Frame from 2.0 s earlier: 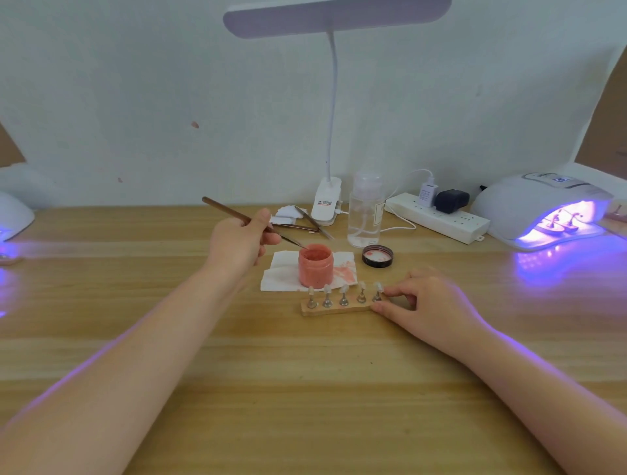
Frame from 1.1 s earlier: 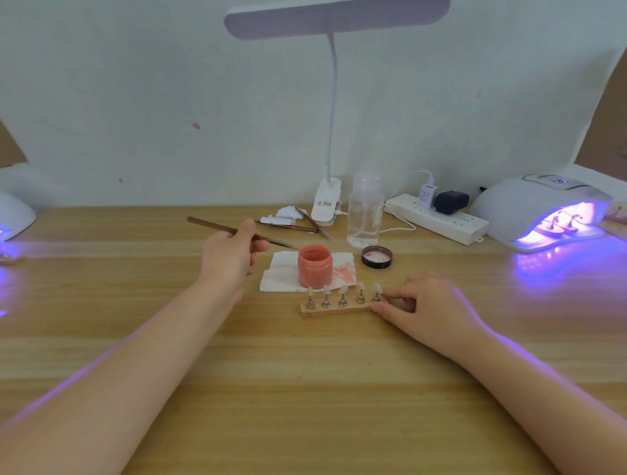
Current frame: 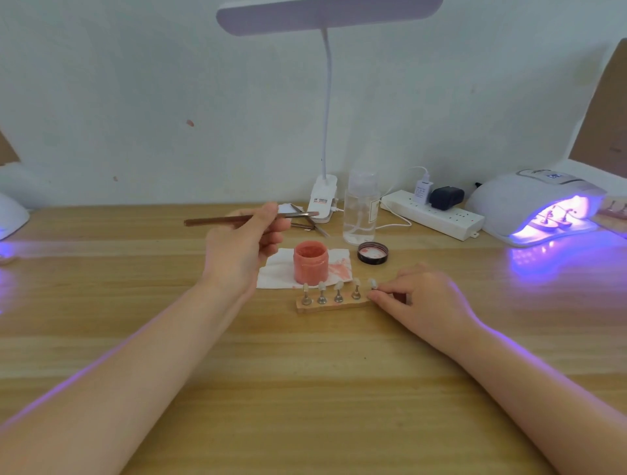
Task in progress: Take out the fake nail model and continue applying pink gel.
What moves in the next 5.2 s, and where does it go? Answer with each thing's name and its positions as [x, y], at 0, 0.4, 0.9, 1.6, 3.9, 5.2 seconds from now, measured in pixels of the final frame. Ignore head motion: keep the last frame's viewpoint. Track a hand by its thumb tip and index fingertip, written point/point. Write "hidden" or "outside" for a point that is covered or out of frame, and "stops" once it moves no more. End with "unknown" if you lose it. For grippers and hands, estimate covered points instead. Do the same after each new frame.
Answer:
brown-handled nail brush: [252, 218] [311, 264] [335, 297] [341, 300] [340, 312] [330, 306]
fake nail tip on metal peg: [373, 287] [372, 287] [385, 261] [384, 262] [382, 264] [386, 261]
left hand: [272, 202]/[272, 212] [334, 252]/[338, 259] [354, 280]/[359, 271] [363, 285]/[369, 278] [362, 291]/[362, 296] [359, 280]/[357, 294]
right hand: [367, 291]/[366, 294] [367, 294]/[374, 303] [384, 268]/[379, 265] [386, 268]/[380, 270] [387, 267]/[380, 262] [387, 269]/[382, 261]

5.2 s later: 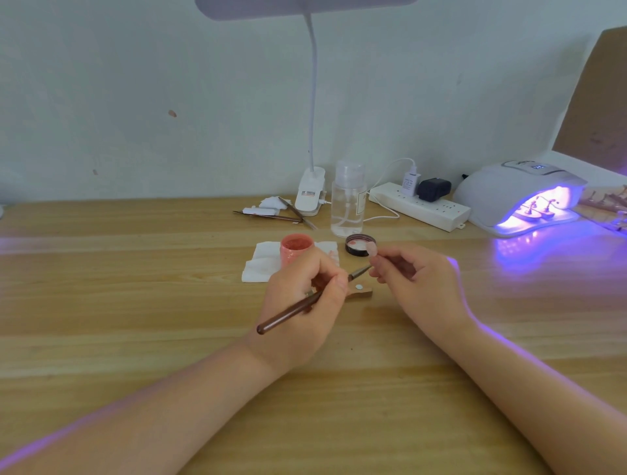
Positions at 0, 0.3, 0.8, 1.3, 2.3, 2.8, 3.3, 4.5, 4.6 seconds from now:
brown-handled nail brush: [315, 298] [311, 280] [272, 216] [279, 205] [228, 218] [248, 207] [257, 199] [261, 212] [258, 212]
left hand: [344, 271]/[342, 285] [336, 260]/[338, 271] [297, 212]/[299, 217] [286, 212]/[285, 226] [244, 220]/[242, 223] [266, 212]/[266, 217] [273, 209]/[274, 217] [281, 221]/[280, 229] [274, 216]/[275, 223]

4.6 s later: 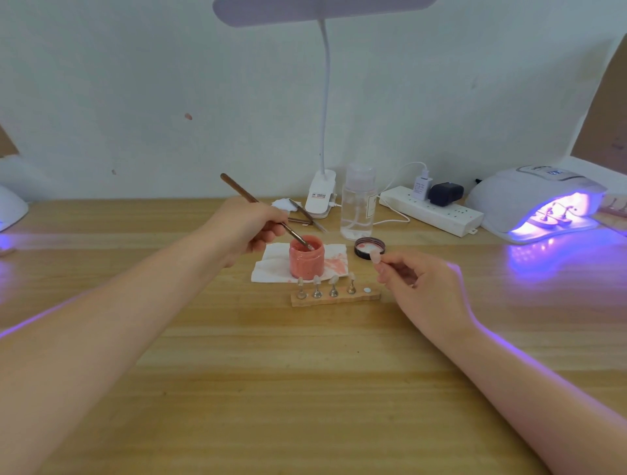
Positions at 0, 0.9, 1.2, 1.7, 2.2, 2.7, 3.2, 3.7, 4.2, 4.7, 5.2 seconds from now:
brown-handled nail brush: [268, 214] [258, 208] [272, 211] [262, 200] [325, 281] [327, 291] [330, 296] [325, 288] [319, 298] [318, 303] [321, 305]
left hand: [285, 218]/[285, 225] [276, 210]/[280, 218] [288, 217]/[288, 224] [288, 198]/[287, 202] [340, 268]/[350, 259] [341, 280]/[348, 267] [346, 285]/[355, 274] [344, 277]/[353, 266] [339, 278]/[349, 274] [334, 286]/[346, 284] [338, 289]/[350, 289]

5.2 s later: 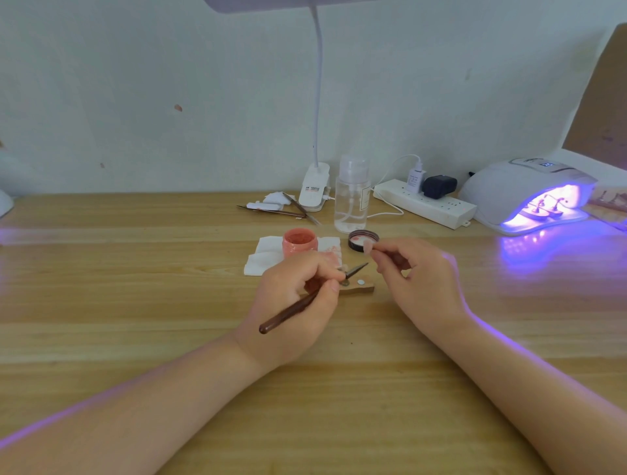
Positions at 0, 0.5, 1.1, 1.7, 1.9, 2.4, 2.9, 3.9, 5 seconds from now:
brown-handled nail brush: [315, 297] [311, 286] [307, 287] [301, 270] [268, 214] [284, 190] [289, 203] [230, 211] [276, 205]
left hand: [331, 281]/[343, 280] [331, 267]/[344, 267] [329, 269]/[342, 272] [323, 256]/[334, 265] [294, 207]/[298, 216] [281, 198]/[276, 195] [291, 221]/[289, 223] [244, 218]/[244, 217] [299, 198]/[304, 202]

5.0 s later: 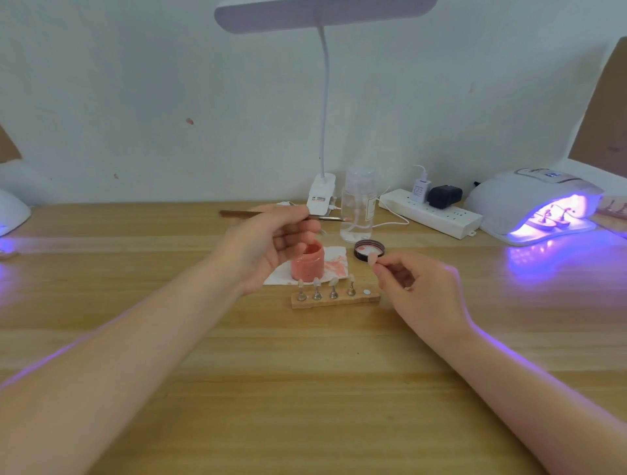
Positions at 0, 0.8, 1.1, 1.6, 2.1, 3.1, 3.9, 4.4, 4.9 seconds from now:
brown-handled nail brush: [284, 216] [327, 287] [328, 290] [323, 289] [318, 293] [333, 293] [331, 299] [332, 295] [323, 286]
left hand: [306, 209]/[311, 213] [342, 279]/[349, 269] [343, 282]/[353, 273] [342, 278]/[349, 271] [338, 280]/[346, 279] [347, 282]/[359, 270] [351, 284]/[358, 278] [349, 283]/[361, 274] [343, 274]/[350, 265]

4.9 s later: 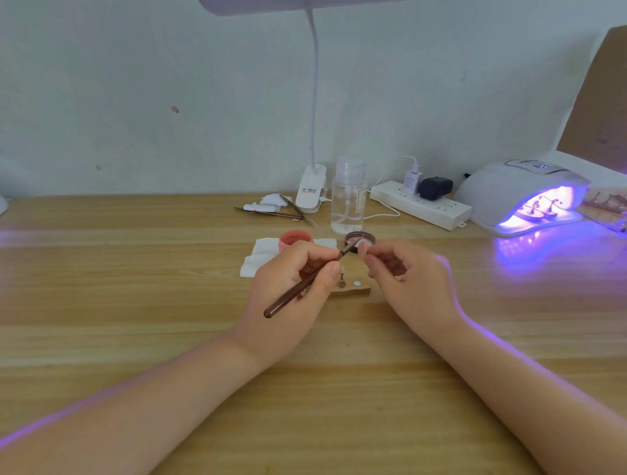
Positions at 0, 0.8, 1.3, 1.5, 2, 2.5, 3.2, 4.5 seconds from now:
brown-handled nail brush: [312, 277] [306, 288] [303, 276] [299, 278] [319, 275] [312, 275] [314, 283] [312, 291]
left hand: [333, 265]/[340, 256] [332, 267]/[337, 277] [322, 259]/[331, 272] [319, 259]/[330, 270] [337, 269]/[345, 256] [335, 261]/[338, 255] [335, 271]/[345, 264] [331, 278]/[344, 274]

